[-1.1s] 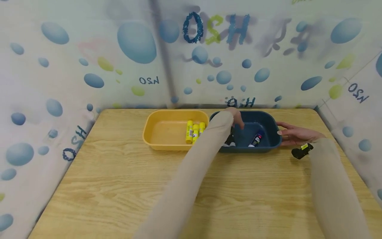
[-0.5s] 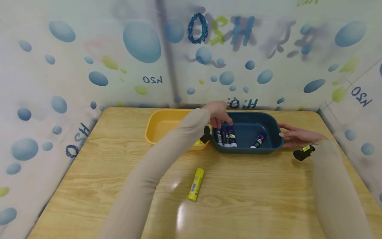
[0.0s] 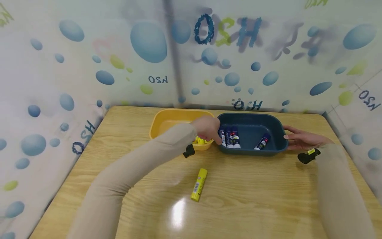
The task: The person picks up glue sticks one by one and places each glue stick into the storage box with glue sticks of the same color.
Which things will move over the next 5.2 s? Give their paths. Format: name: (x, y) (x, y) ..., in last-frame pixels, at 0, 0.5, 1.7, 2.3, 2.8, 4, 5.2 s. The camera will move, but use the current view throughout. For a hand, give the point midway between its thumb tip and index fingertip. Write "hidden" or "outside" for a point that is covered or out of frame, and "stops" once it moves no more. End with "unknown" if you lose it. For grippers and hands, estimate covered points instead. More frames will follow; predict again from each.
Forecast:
yellow glue stick: (199, 185) (199, 185) (197, 184) (194, 184) (191, 186) (188, 175) (191, 126)
left hand: (214, 142) (202, 160) (196, 186) (192, 186) (189, 188) (186, 178) (189, 131)

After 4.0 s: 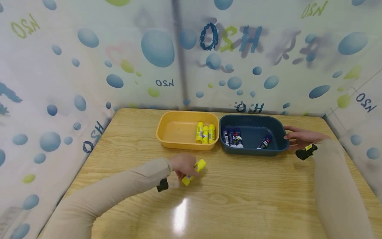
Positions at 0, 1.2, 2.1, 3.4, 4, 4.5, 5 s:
yellow glue stick: (193, 172) (196, 126) (195, 126) (194, 132) stops
left hand: (192, 175) (194, 130) (194, 125) (190, 129) (189, 127) (191, 128) (185, 134)

